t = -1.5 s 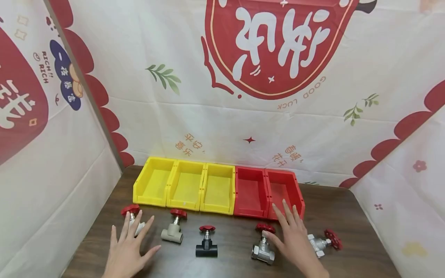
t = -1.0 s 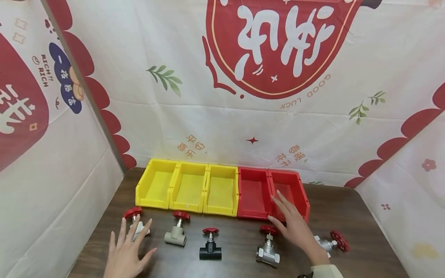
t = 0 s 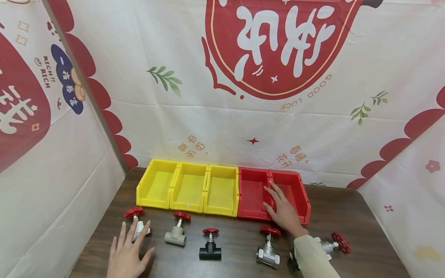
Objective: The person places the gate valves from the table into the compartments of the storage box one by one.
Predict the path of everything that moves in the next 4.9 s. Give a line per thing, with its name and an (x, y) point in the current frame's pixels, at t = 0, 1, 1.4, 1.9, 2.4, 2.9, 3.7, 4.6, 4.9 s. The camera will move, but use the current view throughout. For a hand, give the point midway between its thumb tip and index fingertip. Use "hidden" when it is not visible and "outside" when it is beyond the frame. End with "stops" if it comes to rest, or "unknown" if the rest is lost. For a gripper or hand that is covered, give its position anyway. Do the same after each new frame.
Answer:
white gate valve with red handwheel: (138, 222) (138, 222) (138, 222) (138, 222) (138, 222) (138, 222) (139, 222) (142, 217) (145, 215)
left hand: (159, 236) (159, 231) (155, 230) (154, 228) (154, 225) (153, 226) (153, 226) (156, 222) (159, 221)

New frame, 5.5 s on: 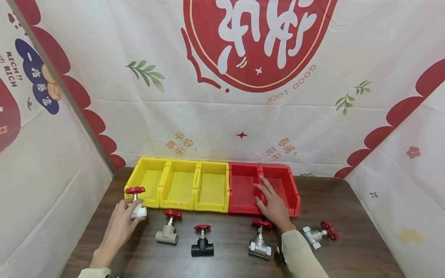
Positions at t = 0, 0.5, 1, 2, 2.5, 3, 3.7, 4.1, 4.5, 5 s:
white gate valve with red handwheel: (136, 203) (137, 195) (141, 189) (148, 181) (149, 181) stops
left hand: (150, 210) (149, 201) (153, 195) (159, 188) stops

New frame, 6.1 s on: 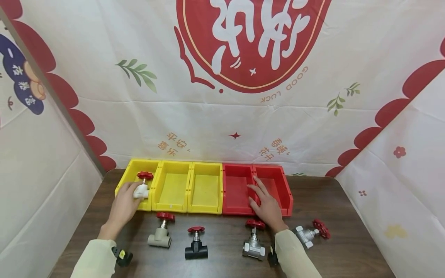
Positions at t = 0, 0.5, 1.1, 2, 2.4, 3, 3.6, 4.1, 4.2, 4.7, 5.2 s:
beige gate valve with red handwheel: (162, 230) (162, 230) (162, 230) (162, 230) (162, 230) (162, 231) (162, 231) (163, 228) (163, 226) (163, 215) (164, 202)
left hand: (150, 191) (153, 204) (169, 226) (176, 237) (178, 237) (178, 238) (178, 239) (178, 236) (178, 234) (179, 221) (179, 209)

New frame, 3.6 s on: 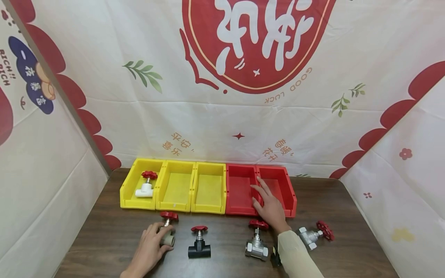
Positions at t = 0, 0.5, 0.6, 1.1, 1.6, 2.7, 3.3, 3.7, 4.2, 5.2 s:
beige gate valve with red handwheel: (166, 229) (167, 227) (167, 225) (167, 214) (168, 201) (176, 183) (179, 185) stops
left hand: (181, 238) (181, 235) (182, 233) (183, 220) (183, 208) (189, 189) (192, 190) stops

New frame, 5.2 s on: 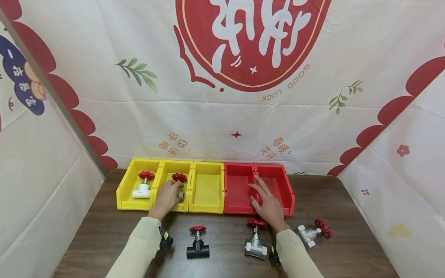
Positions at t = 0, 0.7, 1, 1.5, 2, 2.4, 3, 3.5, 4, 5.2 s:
left hand: (190, 192) (190, 193) (190, 192) (189, 192) (188, 198) (190, 217) (203, 243) (211, 248) stops

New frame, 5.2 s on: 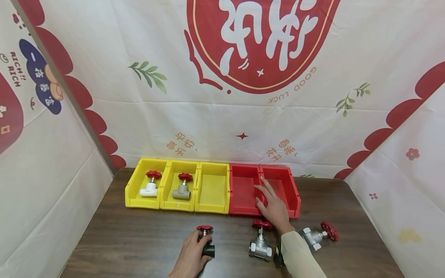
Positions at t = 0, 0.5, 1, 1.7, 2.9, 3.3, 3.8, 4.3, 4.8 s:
black gate valve with red handwheel: (204, 243) (204, 240) (206, 232) (207, 220) (212, 195) (214, 190) (214, 187) (215, 189) (214, 191)
left hand: (219, 248) (219, 245) (219, 236) (222, 224) (225, 198) (226, 193) (225, 189) (226, 192) (226, 193)

